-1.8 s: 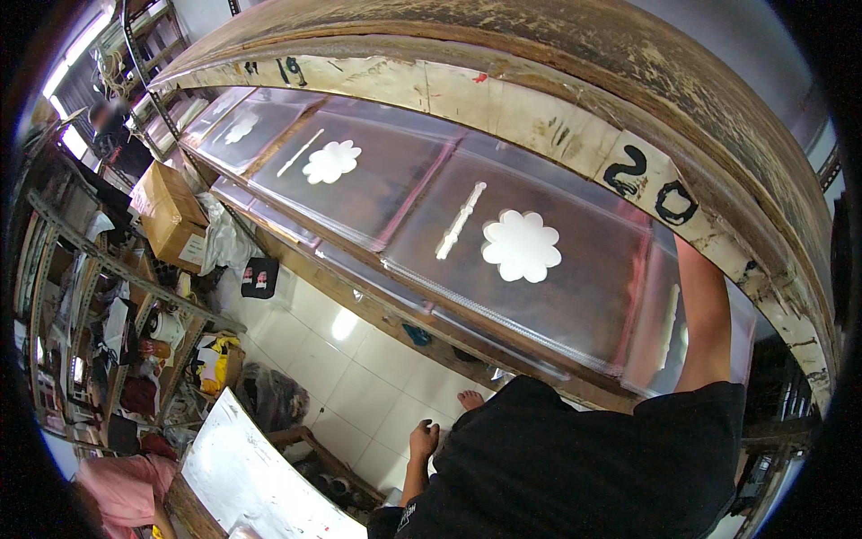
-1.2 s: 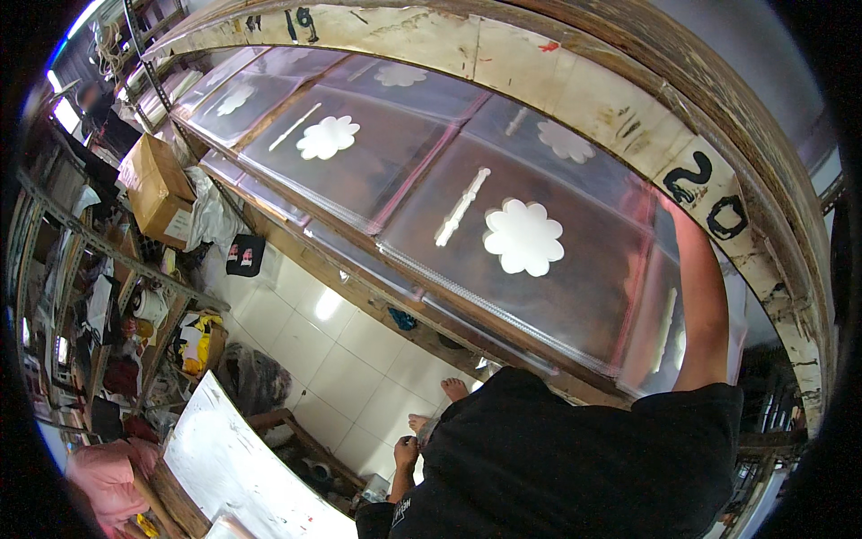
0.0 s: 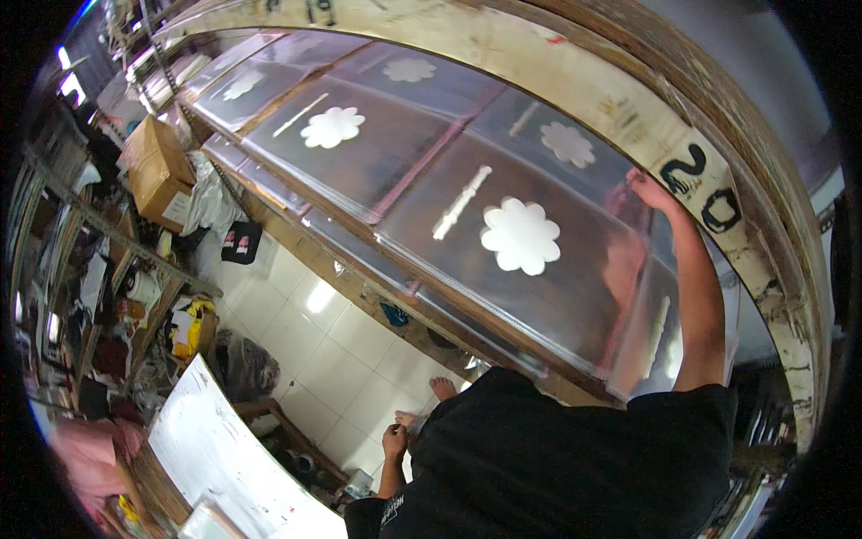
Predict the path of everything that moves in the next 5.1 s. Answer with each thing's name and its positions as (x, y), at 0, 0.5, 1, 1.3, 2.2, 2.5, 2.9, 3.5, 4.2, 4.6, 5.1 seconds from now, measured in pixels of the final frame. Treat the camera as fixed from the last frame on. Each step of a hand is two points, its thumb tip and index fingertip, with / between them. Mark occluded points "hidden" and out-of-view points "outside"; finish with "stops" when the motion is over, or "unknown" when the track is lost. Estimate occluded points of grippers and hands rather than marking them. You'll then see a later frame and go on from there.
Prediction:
clear plastic bag with white flower print: hidden hidden hidden outside outside (238, 512) (282, 489) (292, 437) (507, 204) (520, 235) (522, 233)
left hand: (402, 426)/(400, 426) (364, 431)/(358, 428) (301, 501)/(291, 500) (272, 529)/outside (254, 532)/(252, 530) (293, 477)/(281, 462) (327, 451)/(319, 431) (375, 447)/(362, 421) (319, 435)/(310, 422) (339, 425)/(332, 411) (337, 433)/(329, 419)
right hand: (639, 175)/(635, 171) (578, 94)/(579, 88) (568, 98)/(571, 92) (538, 78)/(539, 72) (278, 364)/(260, 348) (263, 475)/(249, 458) (290, 440)/(281, 414) (306, 393)/(294, 375) (634, 244)/(644, 203) (631, 278)/(646, 242) (630, 274)/(645, 240)

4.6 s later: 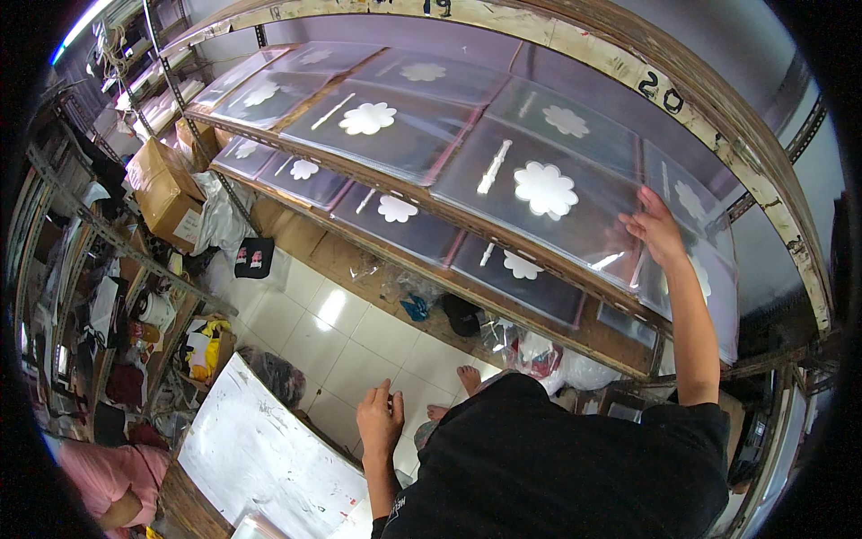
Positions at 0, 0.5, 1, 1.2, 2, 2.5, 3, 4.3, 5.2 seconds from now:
left hand: (397, 395)/(388, 382) (393, 405)/(385, 393) (387, 407)/(378, 396) (382, 410)/(372, 399) (344, 476)/(322, 482) (314, 490)/(301, 500) (307, 492)/(296, 500) (316, 497)/(303, 507) (284, 470)/(268, 481)
right hand: (638, 217)/(644, 189) (636, 216)/(643, 189) (628, 212)/(629, 200) (617, 213)/(618, 208) (397, 344)/(399, 347) (408, 336)/(413, 337) (424, 334)/(429, 335) (421, 337)/(424, 333) (414, 342)/(415, 340)

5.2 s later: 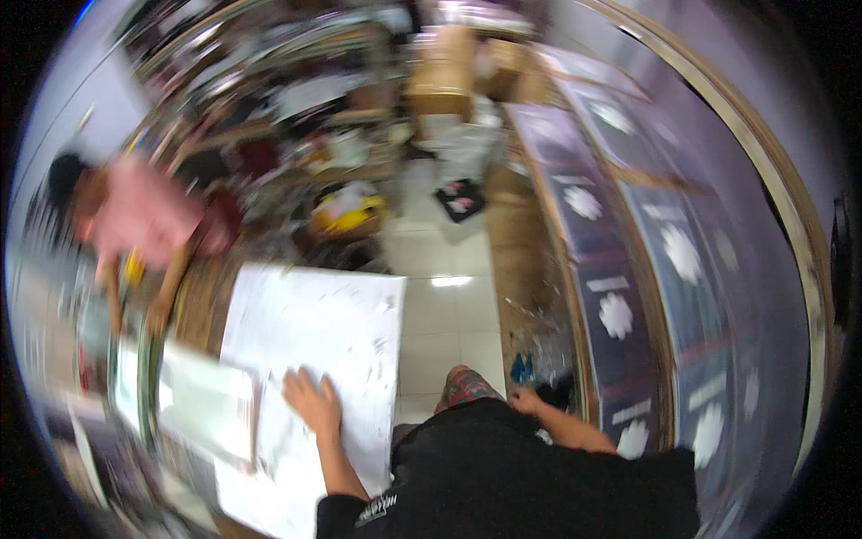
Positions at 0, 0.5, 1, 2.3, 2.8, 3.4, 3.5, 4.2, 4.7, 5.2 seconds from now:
clear plastic bag with white flower print: hidden (129, 376) (129, 376) (239, 384) (376, 334) (554, 222) (589, 204) (728, 242) stops
left hand: (324, 381)/(300, 371) (336, 374)/(311, 366) (335, 373)/(310, 365) (285, 364)/(281, 344) (438, 347)/(435, 338) (438, 301)/(435, 280) (419, 298)/(413, 281) (378, 313)/(355, 303) stops
right hand: (508, 401)/(508, 399) (506, 373)/(508, 371) (500, 372)/(502, 369) (463, 364)/(460, 357) (425, 329)/(418, 317) (609, 201)/(597, 178) (646, 185)/(637, 163) (765, 307)/(764, 302) (765, 316)/(762, 311) (763, 315)/(759, 311)

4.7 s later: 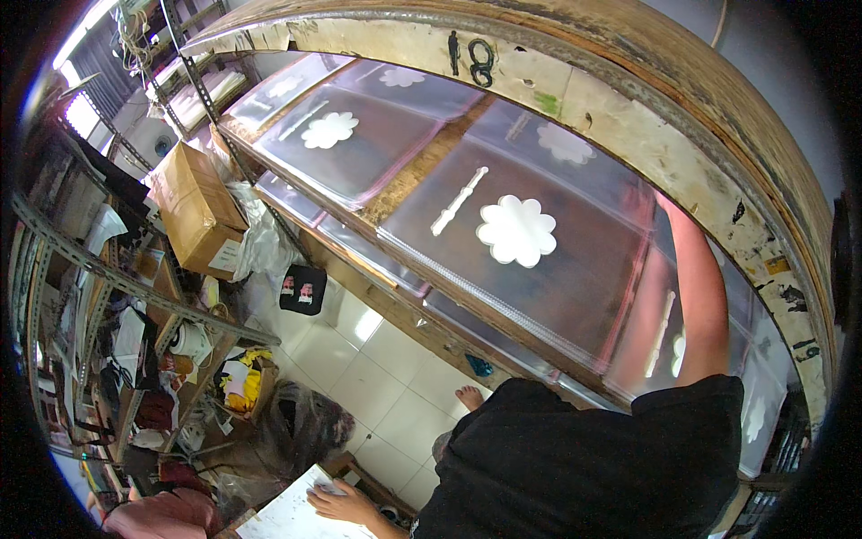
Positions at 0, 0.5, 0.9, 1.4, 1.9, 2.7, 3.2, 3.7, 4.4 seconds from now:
right hand: (657, 151)/(649, 146) (655, 151)/(646, 148) (657, 150)/(647, 149) (651, 139)/(641, 141) (592, 108)/(596, 109) (576, 95)/(583, 92) (551, 126)/(548, 108) (485, 239)/(481, 191) (467, 223)/(466, 192)

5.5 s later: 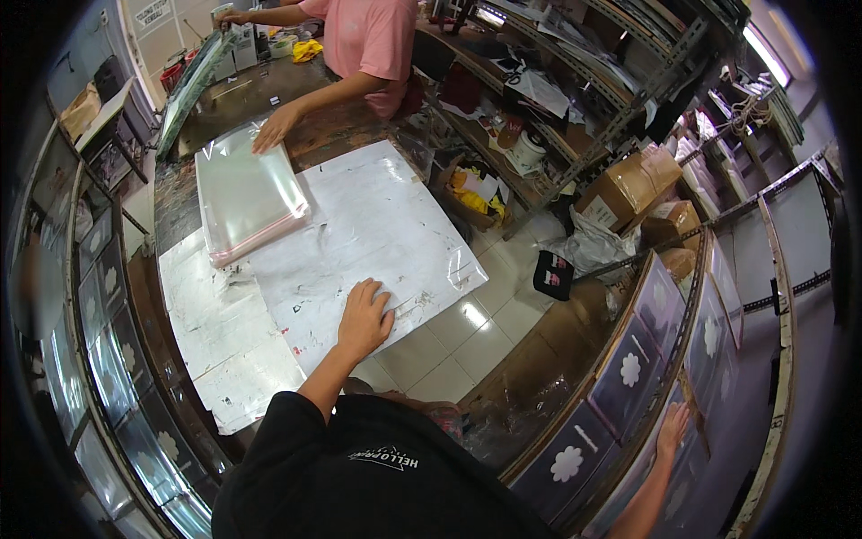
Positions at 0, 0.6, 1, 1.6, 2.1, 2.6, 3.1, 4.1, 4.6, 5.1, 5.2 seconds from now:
left hand: (390, 313)/(387, 296) (390, 313)/(387, 297) (391, 313)/(387, 297) (372, 306)/(371, 289) (372, 306)/(373, 289) (374, 305)/(373, 288) (373, 305)/(373, 288) (391, 314)/(387, 297) (378, 308)/(377, 291) (370, 302)/(368, 284) (370, 302)/(369, 285)

